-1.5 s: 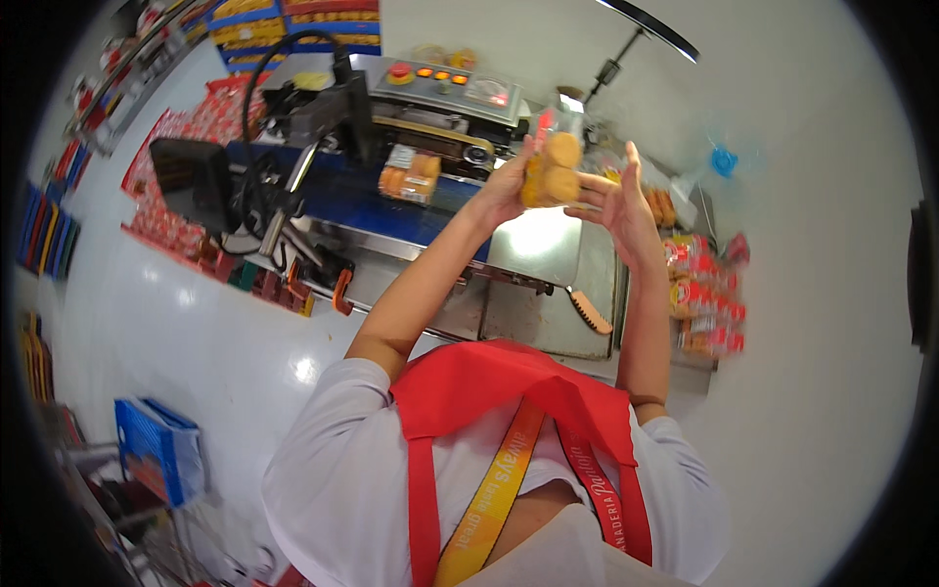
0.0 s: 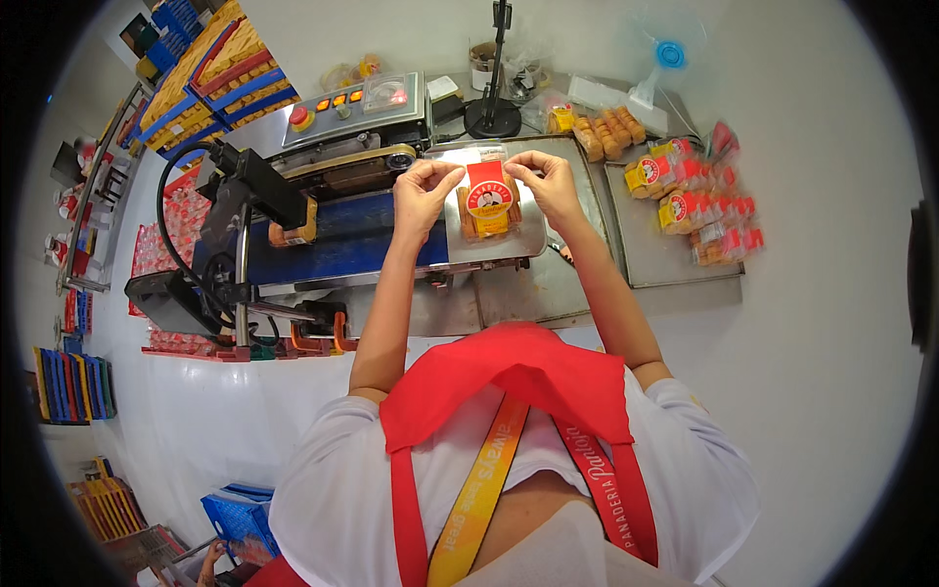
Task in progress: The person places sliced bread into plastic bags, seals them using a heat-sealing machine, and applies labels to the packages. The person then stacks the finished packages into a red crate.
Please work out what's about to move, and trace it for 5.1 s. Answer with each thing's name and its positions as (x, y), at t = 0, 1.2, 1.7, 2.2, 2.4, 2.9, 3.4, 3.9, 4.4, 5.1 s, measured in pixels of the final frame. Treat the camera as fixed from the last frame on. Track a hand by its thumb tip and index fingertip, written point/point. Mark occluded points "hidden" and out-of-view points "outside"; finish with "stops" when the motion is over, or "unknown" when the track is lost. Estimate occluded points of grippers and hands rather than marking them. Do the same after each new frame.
bread bag with red and yellow label: (487, 200) (489, 200) (494, 209) (487, 215) (490, 210) (490, 213) (477, 184) (472, 189) (430, 204) (450, 192)
left hand: (458, 170)/(457, 167) (455, 182)/(454, 176) (457, 188)/(457, 182) (454, 189)/(455, 183) (451, 184)/(452, 179) (450, 187)/(449, 182) (449, 152)/(442, 145) (443, 158)/(448, 153) (422, 218)/(411, 183) (436, 199)/(433, 167)
right hand: (508, 166)/(507, 165) (505, 173)/(505, 170) (508, 179)/(506, 180) (514, 185)/(504, 191) (511, 180)/(499, 182) (505, 183)/(501, 181) (491, 151)/(498, 144) (462, 163)/(466, 158) (406, 177)/(416, 171) (712, 237)/(715, 235)

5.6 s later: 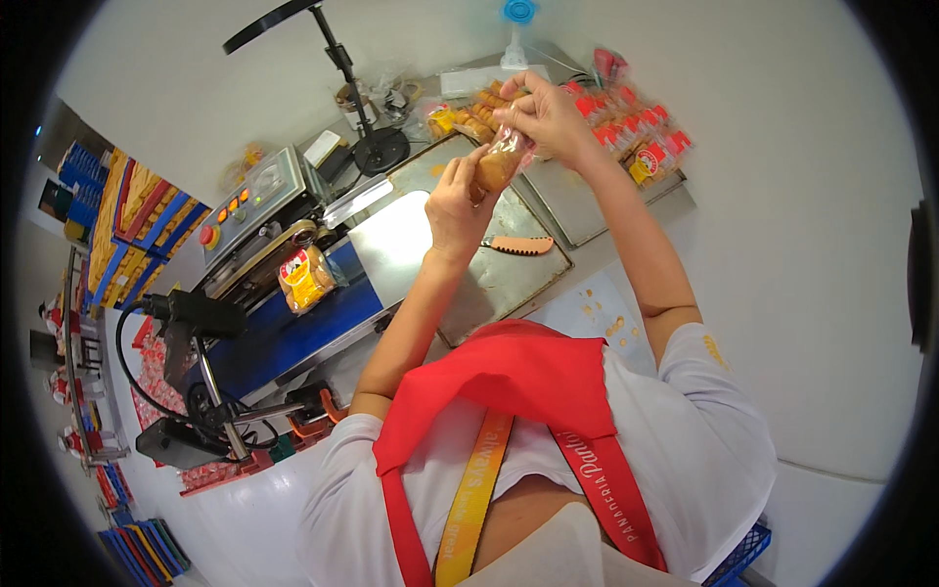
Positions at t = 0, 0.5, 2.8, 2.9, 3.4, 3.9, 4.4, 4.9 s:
bread bag with red and yellow label: (499, 161) (436, 189) (387, 248) (387, 251) (380, 273) (373, 281) (357, 221) (363, 234)
left hand: (502, 185)/(484, 146) (413, 172)/(451, 172) (392, 255)/(390, 203) (388, 259)/(393, 203) (365, 280)/(405, 207) (349, 241)/(409, 215) (379, 228)/(346, 197) (361, 224)/(327, 222)
right hand: (497, 112)/(503, 96) (450, 129)/(435, 59) (422, 135)/(409, 134) (416, 140)/(402, 137) (396, 211)/(399, 207) (384, 124)/(376, 130) (385, 164)/(382, 143) (388, 203)/(387, 201)

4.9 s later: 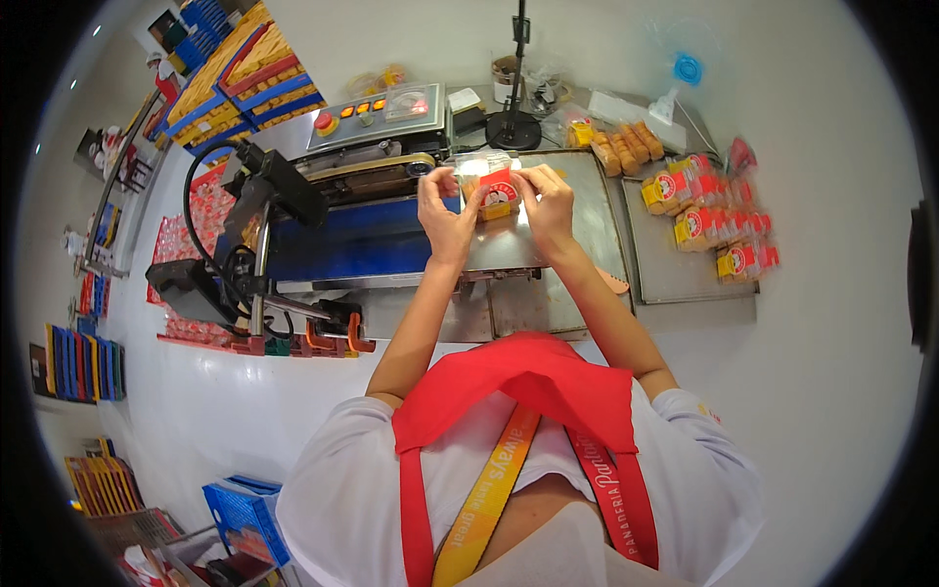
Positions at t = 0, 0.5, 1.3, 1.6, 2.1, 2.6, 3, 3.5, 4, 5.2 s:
bread bag with red and yellow label: (491, 192) (479, 203) (481, 215) (492, 197) (496, 195) (484, 202) (449, 202) (431, 192) (317, 251) (317, 251)
bread bag with red and yellow label: (695, 227) (695, 227) (695, 227) (695, 227) (695, 227) (695, 227) (695, 227) (695, 227) (712, 228) (606, 169)
left hand: (482, 183)/(453, 165) (470, 175)/(470, 170) (469, 184)/(463, 180) (469, 167)/(458, 161) (469, 167)/(471, 163) (469, 170)/(469, 161) (446, 219)/(435, 194) (436, 229)/(433, 206) (463, 291)/(462, 262) (593, 205)/(581, 158)
right hand: (516, 178)/(516, 176) (516, 169)/(515, 168) (517, 177)/(517, 176) (510, 166)/(519, 164) (510, 169)/(512, 163) (475, 182)/(477, 166) (444, 182)/(454, 164) (523, 183)/(529, 152) (698, 230)/(702, 214) (620, 141)/(618, 139)

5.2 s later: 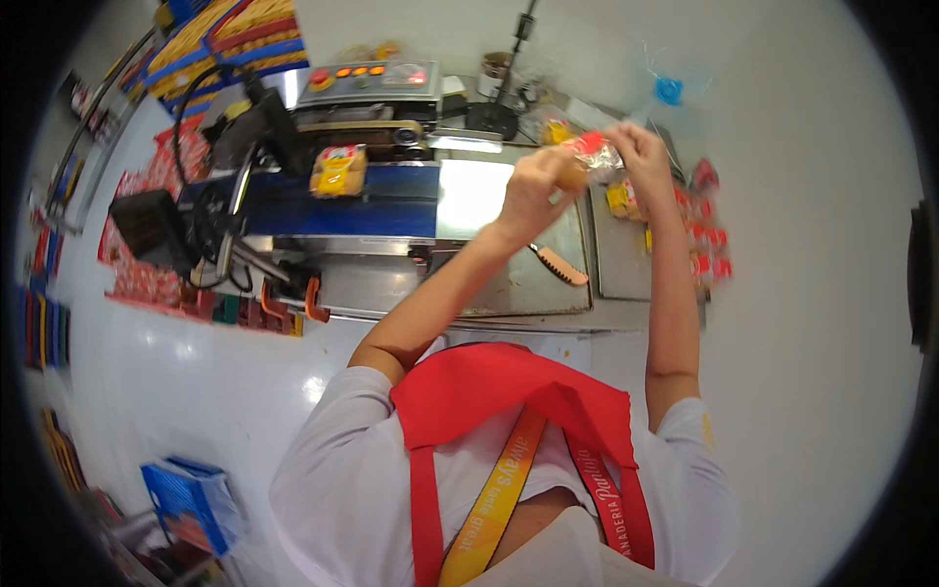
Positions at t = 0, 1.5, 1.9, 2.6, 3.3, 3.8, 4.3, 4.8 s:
bread bag with red and yellow label: (590, 158) (511, 155) (512, 160) (516, 164) (529, 140) (494, 152) (490, 146) (486, 151)
left hand: (573, 190)/(570, 145) (471, 143)/(458, 139) (461, 134)/(458, 131) (465, 140)/(465, 137) (458, 159)/(457, 157) (452, 146)/(450, 138) (448, 146)/(453, 143) (409, 177)/(404, 155)
right hand: (605, 137)/(603, 135) (508, 146)/(511, 144) (510, 142)/(512, 141) (508, 143)/(505, 142) (506, 165)/(529, 152) (491, 150)/(495, 146) (457, 159)/(465, 155) (420, 155)/(430, 148)

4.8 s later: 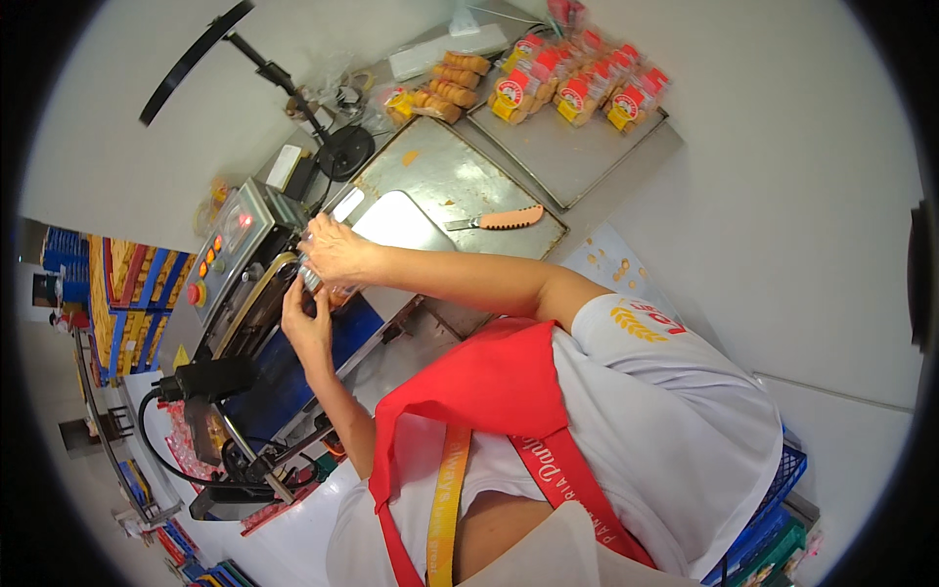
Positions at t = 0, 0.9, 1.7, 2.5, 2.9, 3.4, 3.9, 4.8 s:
bread bag with red and yellow label: (326, 279) (238, 416) stops
bread bag with red and yellow label: (631, 106) (523, 115) (344, 225) (362, 246) (353, 252) (351, 247) (352, 243) (328, 286)
left hand: (322, 291)/(302, 277) (522, 175)/(497, 120) (347, 231)/(320, 216) (327, 233)/(326, 230) (322, 231)/(321, 225) (325, 230)/(320, 225) (316, 225)/(304, 224) (345, 289)/(318, 272)
right hand: (313, 265)/(314, 247) (520, 84)/(535, 86) (370, 219)/(372, 170) (363, 198)/(363, 194) (357, 196)/(354, 199) (361, 192)/(359, 190) (351, 193)/(354, 183) (316, 259)/(316, 240)

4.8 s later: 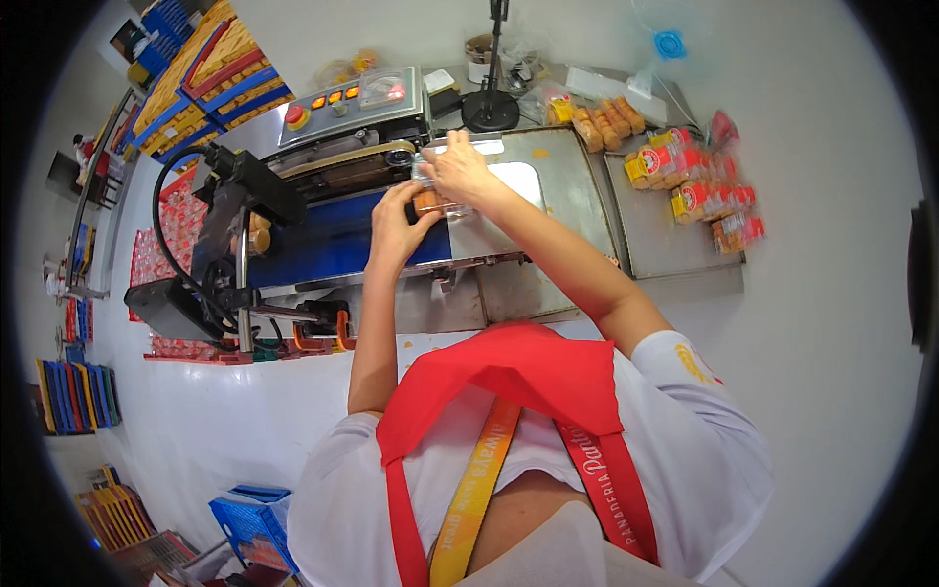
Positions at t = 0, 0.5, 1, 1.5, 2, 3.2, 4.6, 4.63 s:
bread bag with red and yellow label: (437, 191) (381, 194) (353, 202) (283, 224) stops
bread bag with red and yellow label: (735, 233) (735, 233) (729, 230) (617, 162) (522, 147) (489, 182) (487, 194) (486, 194)
left hand: (431, 208)/(419, 178) (391, 220)/(382, 193) (405, 199)/(400, 168) (600, 164)/(592, 133) (492, 146)/(490, 124) (459, 162)/(456, 158) (467, 168)/(469, 164) (467, 168)/(468, 164)
right hand: (422, 168)/(431, 155) (593, 144)/(594, 137) (725, 212)/(729, 212) (640, 126)/(630, 110) (531, 167)/(574, 119) (513, 160)/(512, 160) stops

